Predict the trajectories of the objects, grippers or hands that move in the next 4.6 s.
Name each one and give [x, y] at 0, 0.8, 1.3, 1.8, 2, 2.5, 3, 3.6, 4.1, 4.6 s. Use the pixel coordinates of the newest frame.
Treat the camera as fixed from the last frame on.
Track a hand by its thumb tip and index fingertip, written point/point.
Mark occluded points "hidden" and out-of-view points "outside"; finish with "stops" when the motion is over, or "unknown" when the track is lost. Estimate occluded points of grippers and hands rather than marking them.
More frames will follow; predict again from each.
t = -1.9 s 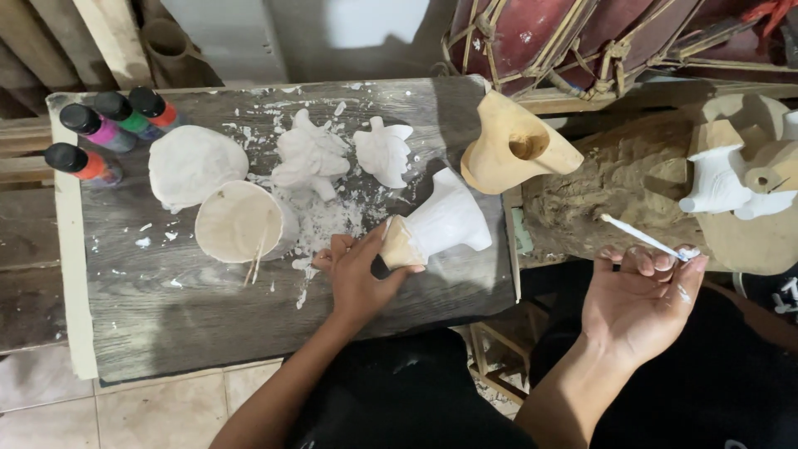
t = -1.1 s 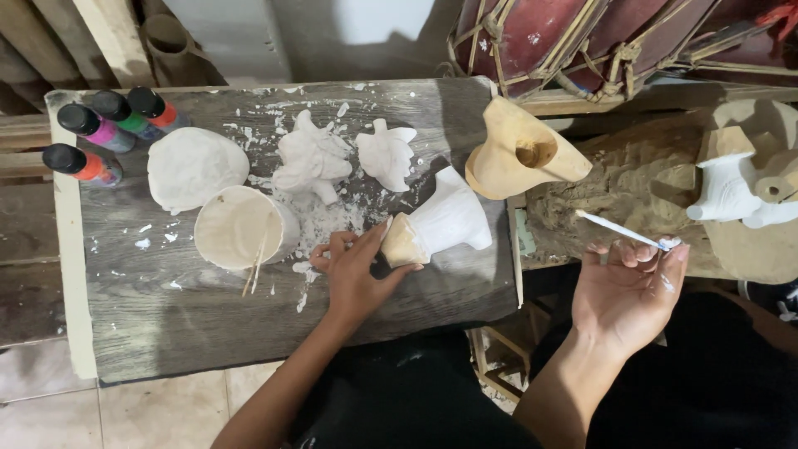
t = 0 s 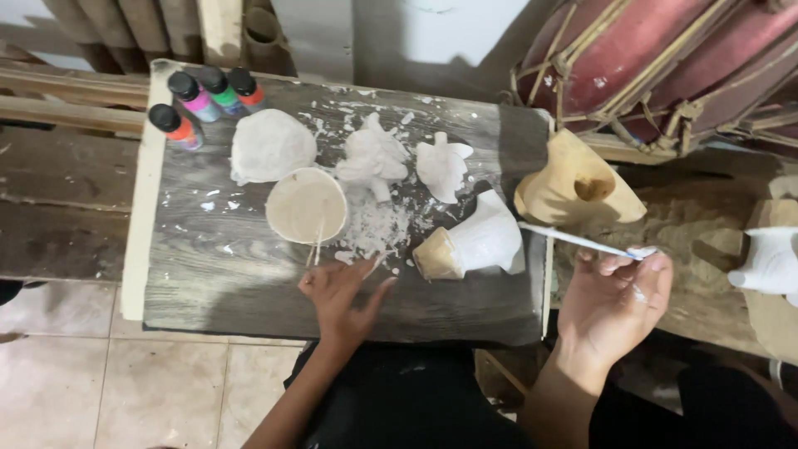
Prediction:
thin paintbrush: [580, 241] [408, 249] [329, 232] hidden hidden hidden hidden hidden hidden hidden
white paint cup: [307, 206] [307, 206] [307, 206] [308, 207] [288, 209] [268, 216] stops
left hand: [391, 279]/[376, 262] [269, 251]/[267, 266] [308, 261]/[251, 197] [326, 253]/[250, 188] [320, 251]/[256, 204] [301, 260]/[234, 215] [264, 254]/[147, 215] [362, 326]/[365, 298] [385, 263]/[376, 240] [420, 307]/[417, 249]
right hand: [653, 259]/[635, 263] [456, 261]/[439, 261] [348, 245]/[344, 241] [402, 261]/[398, 255] [452, 275]/[445, 279] [432, 275]/[436, 280] [438, 251]/[442, 255] [443, 272]/[442, 280] [441, 270]/[442, 285] [449, 289]/[444, 292]

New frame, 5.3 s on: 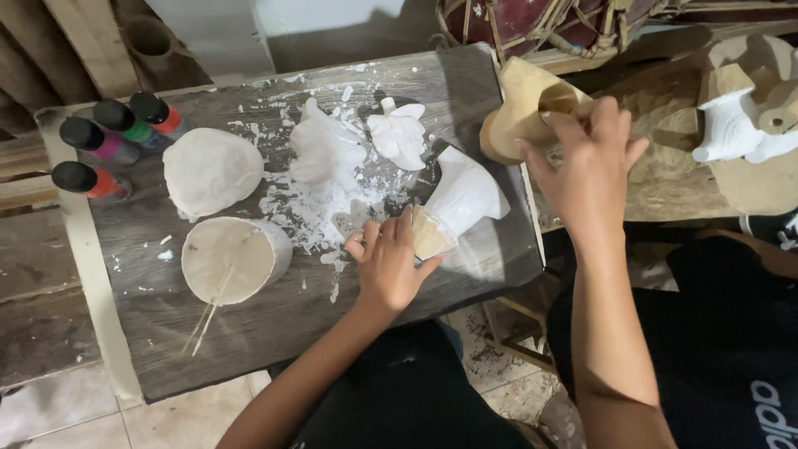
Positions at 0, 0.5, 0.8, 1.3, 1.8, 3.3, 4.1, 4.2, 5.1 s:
white-painted wooden puppet torso: [460, 202] [450, 205] [420, 181] [394, 132] [410, 112] [529, 67] [511, 72] [508, 73] [499, 77]
unpainted wooden puppet torso: [534, 110] [539, 119] [553, 146] [519, 206] [514, 200] [530, 212] stops
left hand: [435, 261]/[406, 210] [431, 264]/[397, 221] [403, 256]/[375, 222] [392, 214]/[365, 184] [407, 199]/[384, 158] [478, 133]/[463, 85] [476, 134]/[453, 113] [470, 135]/[450, 112] [456, 144]/[437, 103]
right hand: [526, 146]/[550, 126] [535, 146]/[569, 136] [545, 164]/[580, 156] [501, 232]/[541, 229] [519, 226]/[549, 209] [620, 31]/[556, 68] [582, 54]/[536, 77] [574, 53]/[531, 78] [539, 70]/[507, 87]

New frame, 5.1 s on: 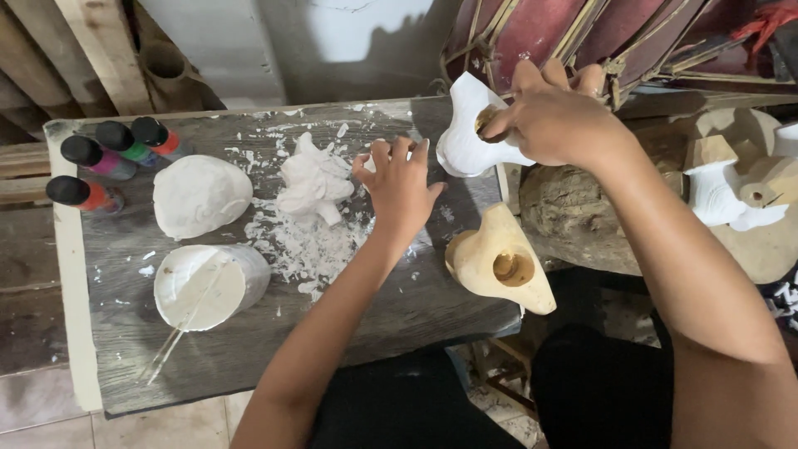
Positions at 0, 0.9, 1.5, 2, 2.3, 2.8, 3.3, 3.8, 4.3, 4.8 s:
white carved puppet head: [369, 166] [369, 166] [369, 166] [367, 175] [369, 173] [368, 171] [367, 184] [342, 249] [351, 271] [358, 270]
left hand: [440, 187]/[423, 147] [403, 233]/[403, 215] [356, 299]/[354, 312] [313, 312]/[334, 312] [304, 316]/[326, 310] [306, 317]/[325, 307] [306, 315]/[325, 307] [348, 341]/[327, 287] [359, 337]/[301, 260] [368, 341]/[305, 237]
right hand: [513, 131]/[486, 142] [519, 177]/[497, 185] [379, 231]/[400, 211] [361, 209]/[384, 138] [362, 204]/[376, 134] [367, 203]/[374, 137] [355, 214]/[377, 138] [361, 274]/[363, 191] [374, 291]/[366, 206] [376, 300]/[380, 212]

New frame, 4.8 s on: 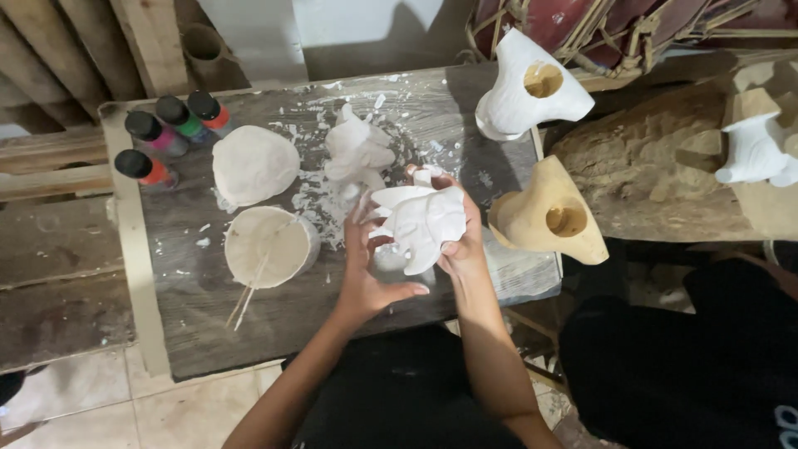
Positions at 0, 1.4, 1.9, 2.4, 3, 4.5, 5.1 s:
white carved puppet head: [421, 223] [402, 238] [396, 231] [388, 229] stops
left hand: [430, 294]/[362, 199] [409, 284]/[360, 219] [400, 273]/[353, 222] [407, 272]/[344, 226] [414, 276]/[369, 242] [394, 263]/[380, 241] [392, 260]/[378, 235]
right hand: [442, 249]/[436, 169] [429, 262]/[428, 193] [437, 245]/[435, 185] [426, 225]/[433, 184] [429, 210]/[447, 206] [433, 208]/[433, 210] [439, 206]/[433, 208]

